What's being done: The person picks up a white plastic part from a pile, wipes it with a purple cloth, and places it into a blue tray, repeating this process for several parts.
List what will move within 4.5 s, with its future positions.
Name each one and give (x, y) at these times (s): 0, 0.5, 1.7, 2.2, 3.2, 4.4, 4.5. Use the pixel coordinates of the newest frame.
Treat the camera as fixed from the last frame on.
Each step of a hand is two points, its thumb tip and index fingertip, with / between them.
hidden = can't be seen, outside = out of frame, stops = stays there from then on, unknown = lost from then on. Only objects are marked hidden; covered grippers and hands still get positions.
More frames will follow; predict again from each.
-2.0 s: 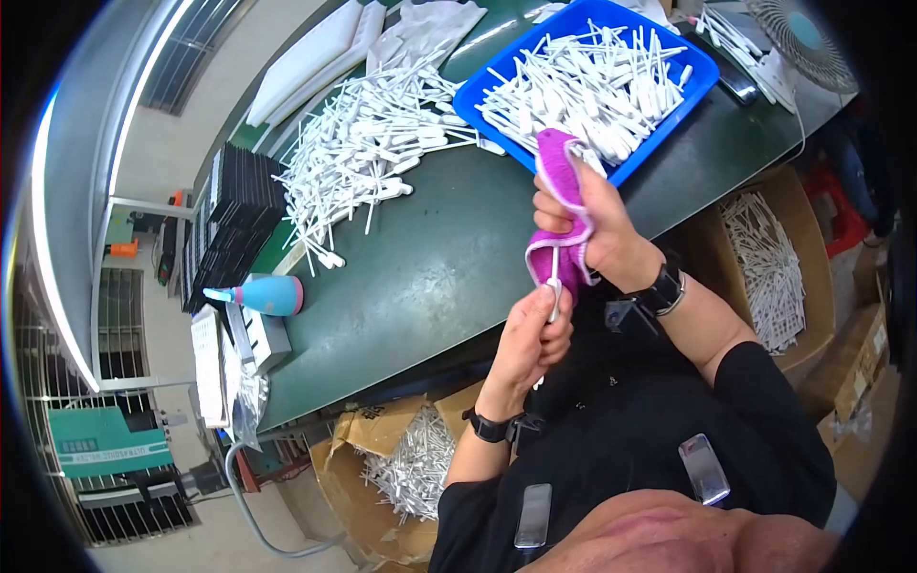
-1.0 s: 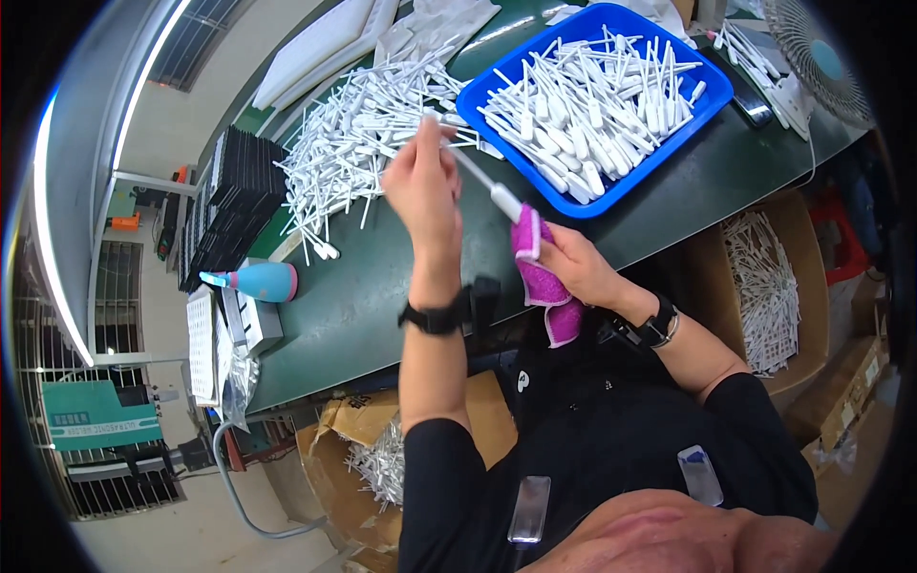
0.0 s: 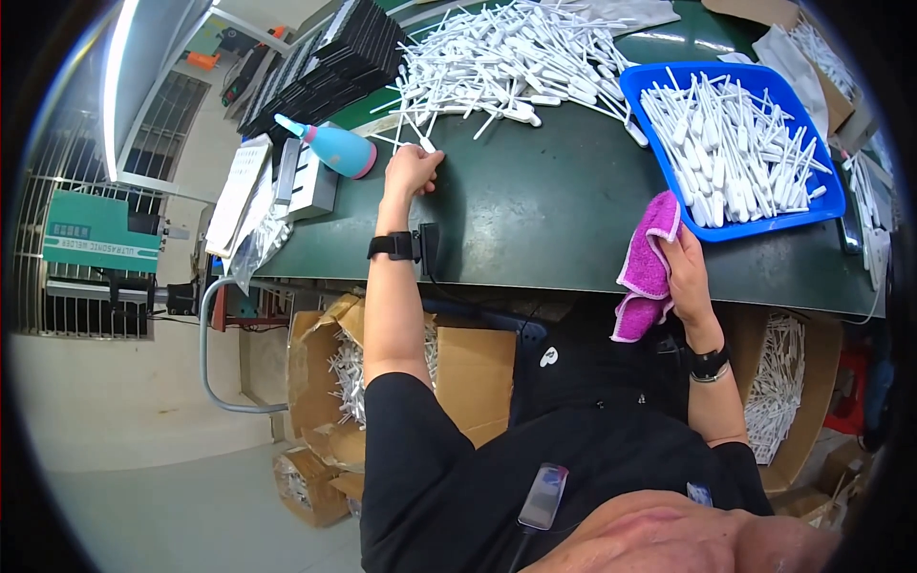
purple cloth: (646, 265) (644, 266) (670, 245) (652, 257) (649, 268) stops
white plastic part: (421, 136) (425, 164) (646, 282) (688, 191) hidden hidden hidden
white plastic part: (395, 151) (378, 170) (405, 185) (405, 185) (405, 185) (506, 154) (506, 154)
left hand: (448, 153)/(430, 169) (438, 177)/(424, 191) (635, 291)/(639, 299) (618, 247)/(611, 256) (666, 82)/(659, 109) (511, 174)/(517, 172) (509, 174)/(515, 172)
right hand: (661, 228)/(645, 211) (660, 228)/(644, 211) (700, 205)/(680, 193) (675, 216)/(656, 202) (664, 229)/(645, 221) stops

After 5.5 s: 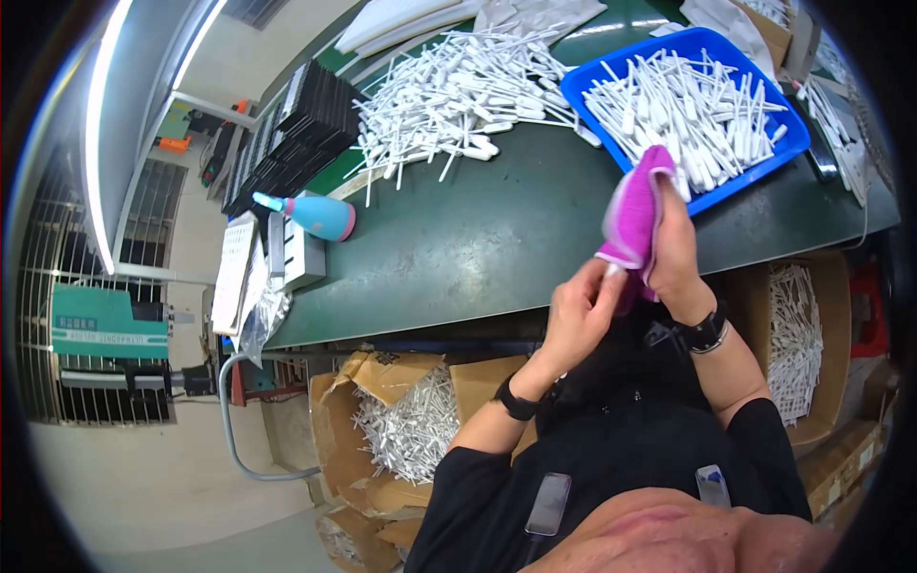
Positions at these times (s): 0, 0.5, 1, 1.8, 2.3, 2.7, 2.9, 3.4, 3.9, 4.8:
purple cloth: (635, 219) (614, 279) (621, 265) (623, 260) (623, 256) (623, 260) (623, 251) (636, 236) (595, 285) (622, 258)
white plastic part: (613, 268) (597, 193) hidden hidden hidden hidden hidden hidden hidden hidden
white plastic part: (577, 129) (577, 129) (567, 136) (553, 147) (499, 192) (506, 203) (503, 204) (623, 288) (564, 204) hidden
left hand: (614, 272)/(606, 277) (586, 179)/(597, 204) (614, 54)/(624, 75) (564, 170)/(552, 165) (510, 214)/(522, 212) (514, 229)/(527, 220) (515, 229)/(528, 220) (618, 288)/(614, 304) (572, 202)/(576, 219) (507, 134)/(495, 124)
right hand: (654, 183)/(630, 184) (609, 230)/(594, 244) (617, 220)/(603, 240) (629, 212)/(611, 225) (629, 209)/(612, 221) (631, 208)/(612, 218) (640, 198)/(614, 199) (656, 185)/(642, 196) (593, 231)/(575, 245) (625, 208)/(606, 216)

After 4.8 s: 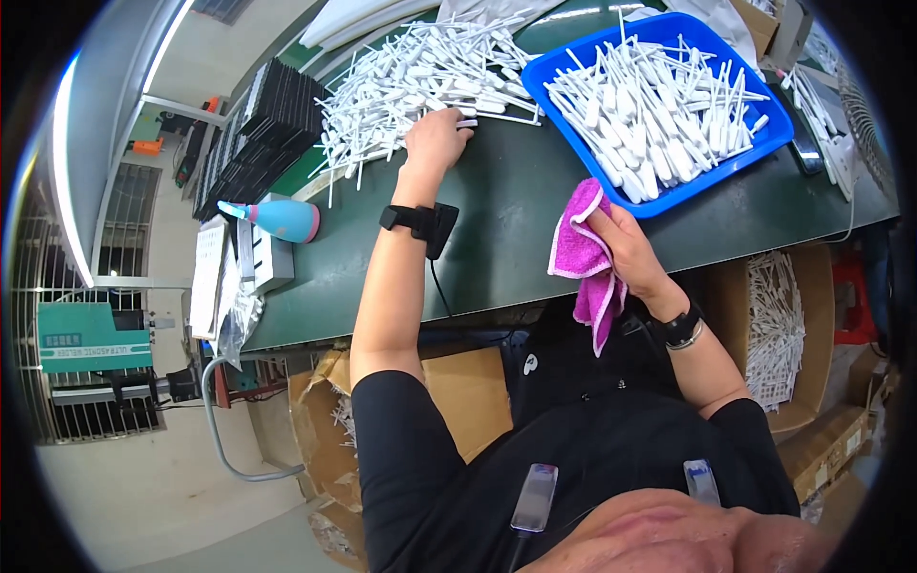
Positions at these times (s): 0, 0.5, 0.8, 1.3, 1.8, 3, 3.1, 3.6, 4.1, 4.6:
purple cloth: (585, 258) (589, 259) (585, 258) (587, 259) (588, 246) (604, 259) (607, 258) (602, 259) (605, 259) (598, 258)
white plastic part: (464, 123) (485, 183) (477, 198) (472, 211) (572, 310) (579, 36) (629, 51) hidden hidden hidden
left hand: (469, 128)/(457, 118) (465, 195)/(477, 190) (459, 224)/(486, 214) (472, 234)/(490, 223) (563, 285)/(577, 291) (566, 8)/(587, 33) (604, 11)/(616, 36) (627, 52)/(625, 51) (464, 119)/(466, 109) (449, 128)/(446, 122)
right hand: (588, 206)/(568, 214) (591, 207)/(571, 212) (593, 200)/(573, 207) (595, 204)/(576, 209) (610, 184)/(586, 196) (608, 213)/(586, 216) (611, 214)/(589, 216) (611, 214)/(591, 211) (612, 213)/(592, 210) (599, 219)/(584, 210)

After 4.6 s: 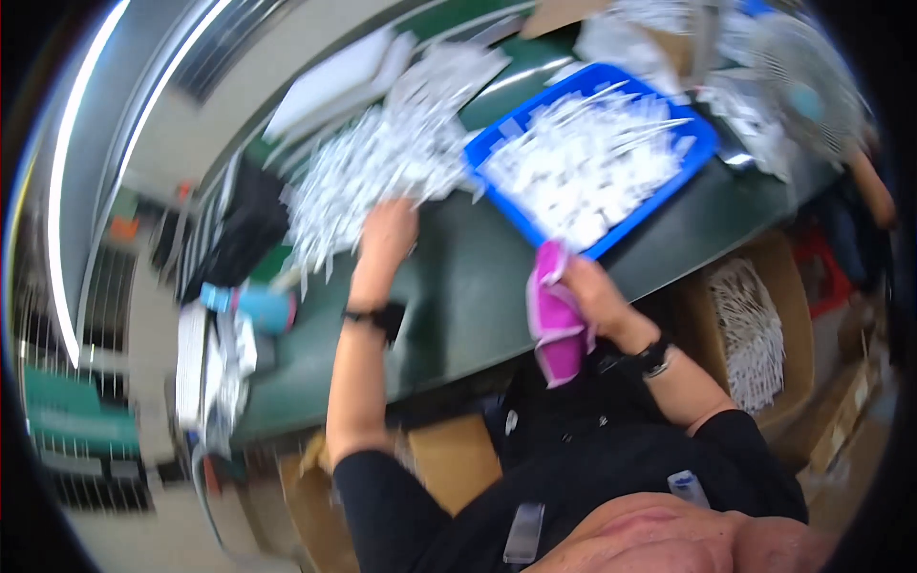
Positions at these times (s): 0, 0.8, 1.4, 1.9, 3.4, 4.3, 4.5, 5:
purple cloth: (555, 311) (547, 318) (547, 316) (547, 321) (503, 315) (527, 314) (497, 363) (506, 343)
white plastic part: hidden (496, 261) (475, 260) (441, 296) (514, 257) (525, 242) (451, 299) (450, 293)
left hand: (410, 214)/(407, 209) (490, 285)/(476, 279) (474, 295)/(457, 290) (440, 320)/(450, 323) (518, 344)/(521, 348) (502, 335)/(505, 345) (465, 299)/(479, 310) (407, 268)/(430, 279)
right hand: (549, 276)/(536, 270) (536, 270)/(520, 278) (537, 271)/(520, 279) (540, 276)/(521, 282) (513, 285)/(493, 291) (521, 288)/(506, 293) (482, 339)/(474, 341) (504, 329)/(493, 315)

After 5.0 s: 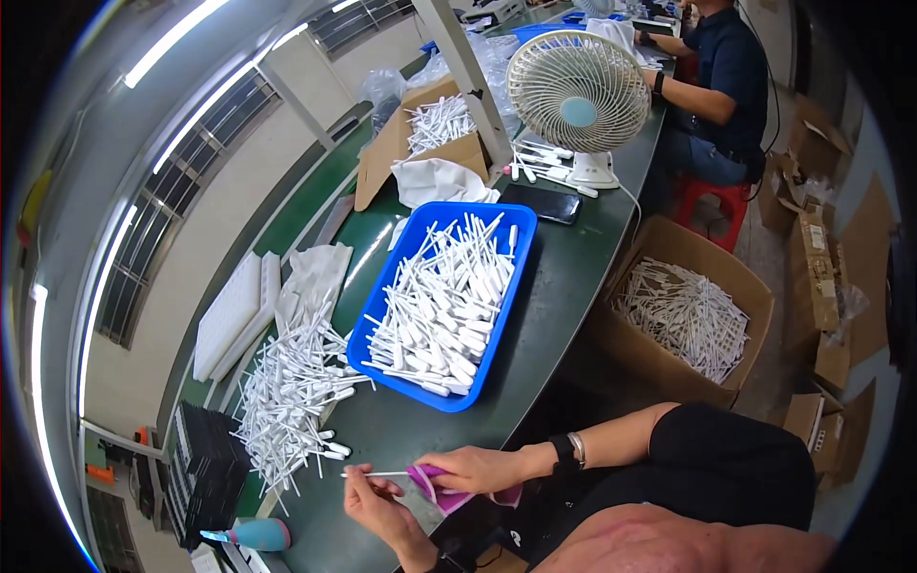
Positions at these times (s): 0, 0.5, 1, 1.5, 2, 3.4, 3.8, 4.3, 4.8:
purple cloth: (447, 488) (463, 454) (466, 459) (465, 458) (463, 456) (438, 435) (455, 476) (458, 472) (461, 460)
white plastic part: hidden hidden (361, 389) (363, 423) (380, 441) (463, 472) (403, 440) (386, 439) hidden
left hand: (340, 469)/(361, 470) (383, 308)/(395, 307) (348, 398)/(348, 389) (370, 436)/(363, 447) (374, 472)/(383, 458) (478, 476)/(492, 476) (400, 480)/(420, 483) (338, 429)/(359, 427) (354, 360)/(363, 369)
right hand: (437, 480)/(426, 473) (447, 428)/(437, 440) (447, 424)/(439, 444) (446, 423)/(437, 441) (446, 421)/(436, 437) (431, 399)/(417, 420) (428, 453)/(425, 460) (430, 453)/(428, 452) (439, 431)/(433, 444)

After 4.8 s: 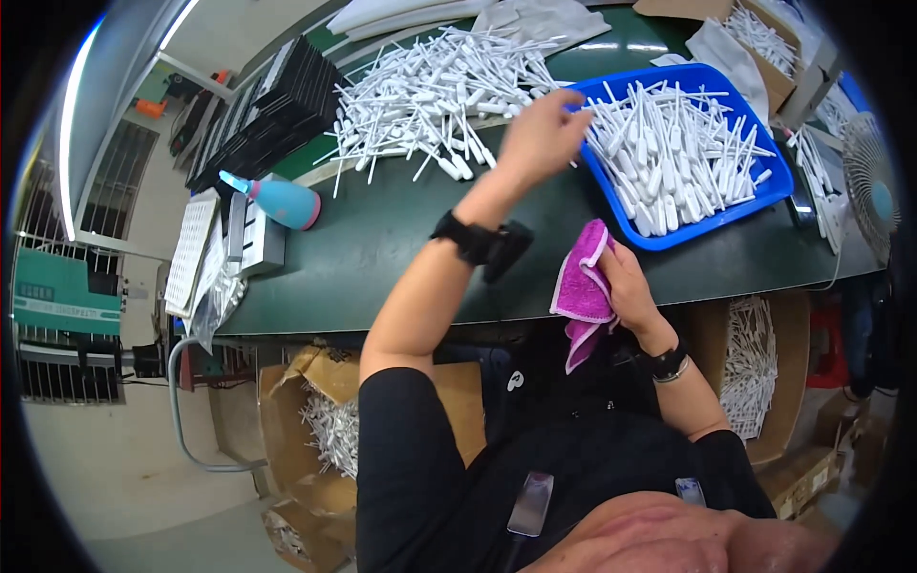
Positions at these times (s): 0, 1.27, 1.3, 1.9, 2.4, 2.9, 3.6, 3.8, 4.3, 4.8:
purple cloth: (585, 286) (587, 286) (587, 285) (588, 284) (586, 260) (601, 270) (579, 248) (565, 274) (557, 304) (584, 316)
white plastic part: hidden (490, 201) (490, 203) (482, 201) (562, 243) (565, 292) (587, 275) (568, 210) (540, 229) (537, 219)
left hand: (579, 107)/(570, 122) (484, 220)/(501, 212) (483, 221)/(500, 213) (483, 225)/(494, 210) (528, 269)/(540, 255) (552, 283)/(556, 267) (583, 293)/(557, 245) (573, 288)/(552, 245) (547, 225)/(559, 230) (511, 185)/(533, 191)
right hand: (595, 243)/(574, 246) (606, 236)/(583, 238) (606, 237)/(583, 238) (605, 237)/(584, 233) (639, 227)/(600, 213) (642, 217)/(609, 209) (612, 224)/(587, 229) (592, 241)/(566, 246) (569, 278)/(543, 268) (578, 277)/(558, 281)

